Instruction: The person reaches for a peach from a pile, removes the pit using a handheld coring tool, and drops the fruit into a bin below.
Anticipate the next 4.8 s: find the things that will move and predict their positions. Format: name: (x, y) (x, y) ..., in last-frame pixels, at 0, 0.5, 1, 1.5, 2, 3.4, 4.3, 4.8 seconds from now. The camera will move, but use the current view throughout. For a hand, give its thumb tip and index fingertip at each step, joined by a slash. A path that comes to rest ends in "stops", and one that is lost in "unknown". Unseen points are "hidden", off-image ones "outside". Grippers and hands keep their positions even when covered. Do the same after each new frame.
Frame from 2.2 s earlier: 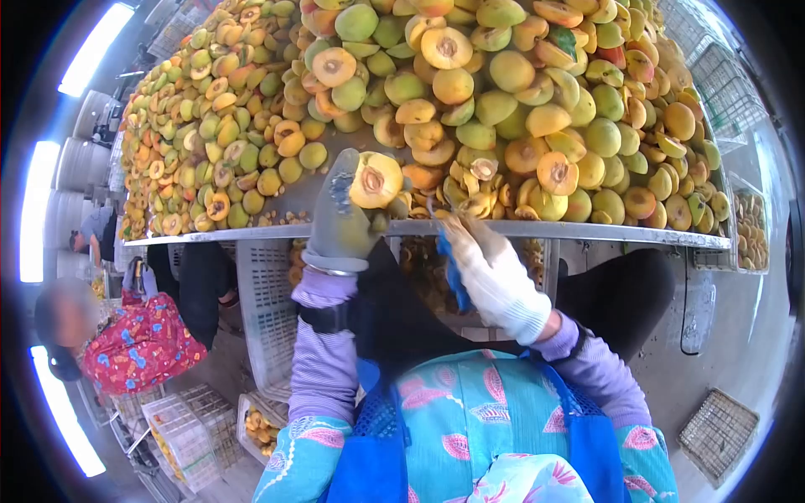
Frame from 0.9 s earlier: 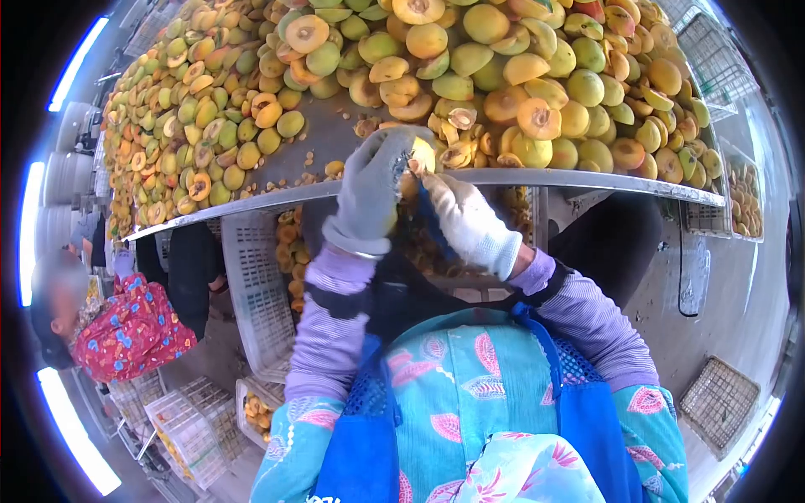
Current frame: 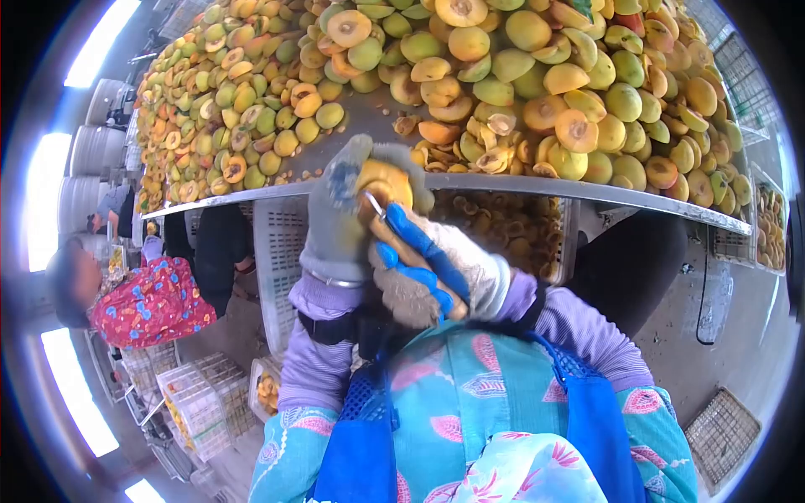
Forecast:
wooden-handled coring tool: (410, 253) (480, 234) (451, 200) (446, 222) (443, 219) (479, 243) (447, 195) (456, 223)
orange peach half: (439, 131) (434, 151) (430, 167) (441, 173) (450, 167) hidden hidden hidden
yellow peach half: (430, 69) (430, 69) (430, 69) (430, 69) (430, 69) (430, 69) (440, 164) (440, 164)
left hand: (346, 147)/(397, 157) (458, 126)/(430, 120) (425, 166)/(429, 141) (423, 145)/(455, 147) (432, 135)/(465, 146) (317, 173)/(318, 175) (440, 145)/(445, 134) (420, 126)/(456, 145)
right hand: (396, 209)/(394, 256) (479, 195)/(467, 231) (452, 188)/(453, 202) (445, 200)/(434, 232) (448, 189)/(426, 215) (478, 202)/(467, 242) (450, 180)/(450, 195) (462, 176)/(445, 218)

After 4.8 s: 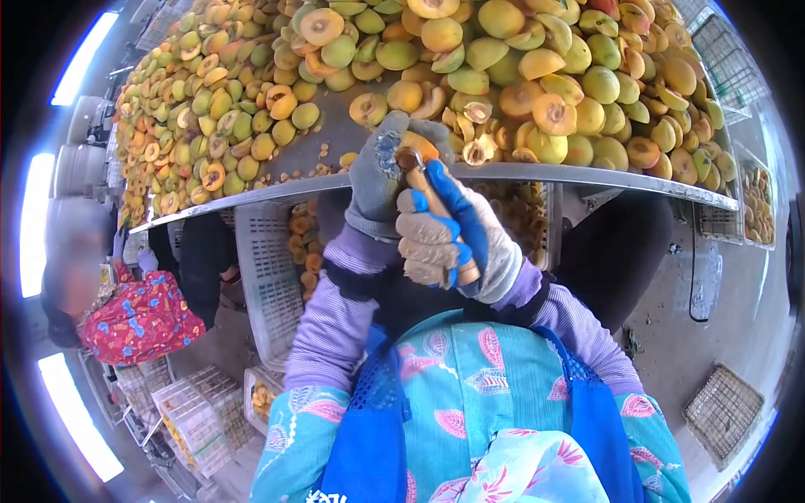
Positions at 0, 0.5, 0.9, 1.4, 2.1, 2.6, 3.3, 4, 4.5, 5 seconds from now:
wooden-handled coring tool: (436, 211) (397, 243) (386, 243) (421, 233) (374, 216) (444, 149) (420, 186) (436, 204) (464, 225) (421, 167)
yellow peach half: (416, 152) (360, 185) (346, 190) (278, 227) (298, 221) hidden hidden hidden hidden hidden
yellow peach half: (369, 109) (369, 109) (369, 109) (369, 109) (369, 109) (372, 104) (403, 156) (401, 145) hidden hidden
yellow-orange peach half: (405, 97) (405, 97) (405, 97) (405, 97) (405, 97) (405, 97) (405, 97) (405, 97) (405, 97) (409, 139)
left hand: (394, 117)/(432, 134) (324, 162)/(369, 158) (314, 181)/(353, 165) (261, 209)/(279, 203) (303, 208)/(292, 195) (386, 107)/(378, 97) (393, 120)/(422, 133) (387, 115)/(422, 118) (400, 104)/(385, 80) (413, 129)/(407, 108)
right hand: (440, 164)/(424, 206) (392, 194)/(389, 242) (385, 189)/(384, 235) (419, 186)/(408, 237) (360, 248)/(363, 228) (441, 154)/(450, 160) (410, 180)/(417, 185) (438, 155)/(423, 196) (460, 186)/(444, 231) (421, 157)/(432, 175)

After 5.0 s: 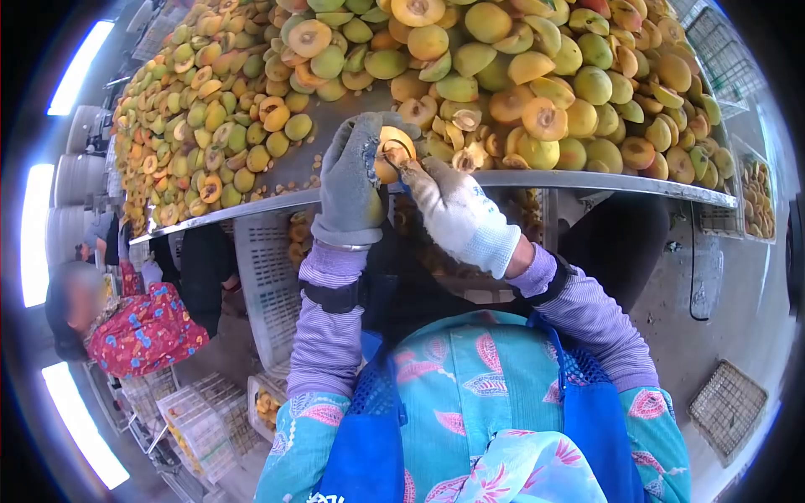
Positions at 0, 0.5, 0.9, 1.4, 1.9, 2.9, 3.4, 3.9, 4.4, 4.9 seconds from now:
wooden-handled coring tool: (409, 180) (411, 186) (421, 185) (438, 217) (453, 250) (423, 171) (434, 214) (454, 243) (473, 226) (404, 175)
yellow-orange peach half: (394, 153) (407, 153) (419, 147) (440, 146) (295, 234) hidden hidden hidden hidden hidden
yellow-orange peach half: (418, 112) (418, 112) (418, 112) (418, 112) (418, 112) (410, 145) (433, 157) (305, 221) hidden hidden
yellow-orange peach half: (409, 87) (409, 87) (409, 87) (409, 87) (409, 87) (409, 87) (409, 87) (409, 87) (391, 112) (390, 155)
left hand: (398, 143)/(392, 121) (401, 148)/(397, 125) (414, 138)/(412, 114) (447, 136)/(457, 146) (288, 198)/(296, 193) (408, 140)/(409, 115) (426, 120)/(443, 128) (309, 188)/(305, 184) (391, 123)/(381, 92) (386, 132)/(394, 120)
right hand: (407, 170)/(421, 186) (409, 179)/(402, 191) (426, 171)/(415, 180) (445, 156)/(421, 202) (456, 198)/(451, 254) (427, 162)/(427, 183) (440, 168)/(427, 201) (452, 188)/(438, 231) (471, 167)/(452, 214) (402, 167)/(411, 179)

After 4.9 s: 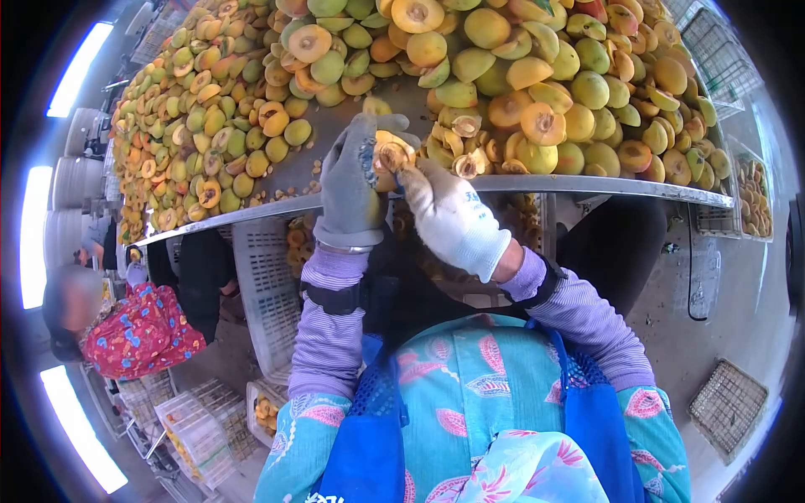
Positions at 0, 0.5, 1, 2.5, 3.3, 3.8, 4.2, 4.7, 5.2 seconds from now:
wooden-handled coring tool: (405, 180) (409, 204) (439, 220) (433, 215) (436, 231) (390, 278) (383, 275) (473, 247) (426, 176)
yellow-orange peach half: (391, 160) (417, 163) (423, 154) hidden hidden hidden hidden hidden hidden
yellow-green peach half: (376, 108) (376, 108) (376, 108) (428, 157) (425, 169) (357, 214) (347, 203) hidden hidden
yellow-green peach half: hidden hidden hidden hidden hidden (430, 160) (430, 160) (410, 146) (389, 133)
left hand: (387, 137)/(395, 125) (417, 130)/(423, 130) (399, 136)/(424, 139) (412, 129)/(427, 130) (434, 148)/(451, 157) (340, 190)/(361, 177) (324, 189)/(351, 182) (438, 154)/(407, 135) (396, 146)/(393, 121)
right hand: (403, 172)/(412, 184) (412, 178)/(406, 188) (438, 166)/(431, 212) (427, 178)/(420, 205) (433, 182)/(421, 234) (377, 224)/(381, 278) (371, 216)/(370, 270) (472, 200)/(459, 242) (424, 171)/(435, 178)

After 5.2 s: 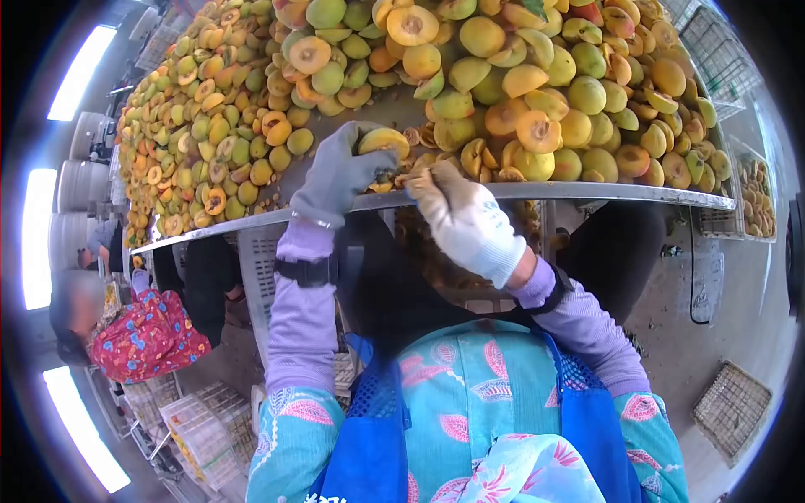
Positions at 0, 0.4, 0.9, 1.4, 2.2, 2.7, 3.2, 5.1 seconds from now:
wooden-handled coring tool: (421, 186) (404, 195) (418, 216) (426, 243) (434, 262) (485, 237) (438, 184) (425, 263)
yellow-green peach half: (384, 146) (390, 168) (424, 176) (412, 192) (289, 257) hidden hidden hidden
yellow peach half: hidden hidden hidden hidden hidden (436, 109) (393, 127) (292, 231)
left hand: (393, 157)/(391, 132) (401, 164)/(394, 137) (411, 153)/(424, 149) (423, 163)/(441, 176) (275, 219)/(280, 216) (441, 120)/(408, 107) (391, 131)/(401, 125) (302, 218)/(291, 201)
right hand: (419, 182)/(430, 188) (404, 188)/(413, 200) (414, 203)/(405, 201) (425, 188)/(411, 240) (424, 223)/(423, 268) (481, 190)/(463, 219) (441, 161)/(439, 172) (420, 216)/(410, 269)

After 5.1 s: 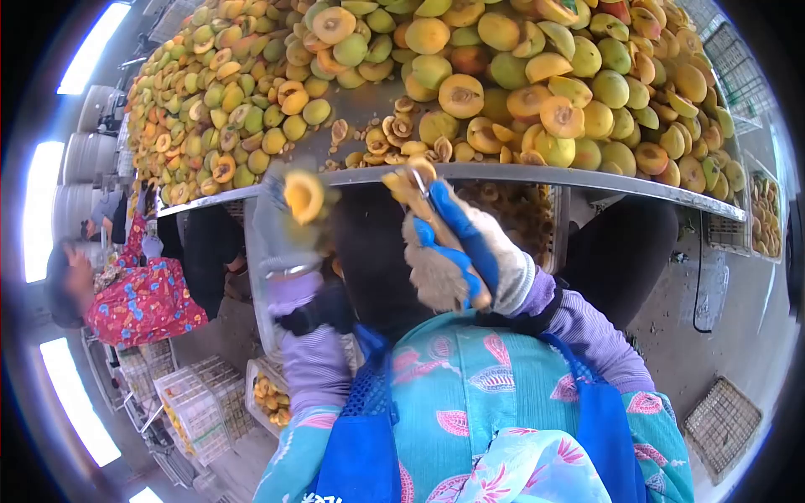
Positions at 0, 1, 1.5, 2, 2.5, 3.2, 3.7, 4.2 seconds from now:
wooden-handled coring tool: (444, 234) (431, 169) (446, 211) (453, 207) (410, 223) (421, 240) (432, 242) (484, 198)
yellow-green peach half: (438, 127) (424, 141) (433, 156) (432, 145) (376, 165) (397, 178) (302, 214) hidden
left hand: (316, 183)/(305, 166) (418, 106)/(431, 111) (470, 124)/(470, 136) (408, 111)/(445, 123) (368, 137)/(394, 140) (402, 156)/(413, 156) (292, 197)/(296, 179) (467, 106)/(433, 79)
right hand: (443, 185)/(428, 239) (435, 156)/(439, 182) (449, 159)/(428, 203) (455, 154)/(447, 193) (408, 174)/(406, 219) (415, 182)/(401, 236) (425, 187)/(410, 229) (483, 181)/(476, 201)

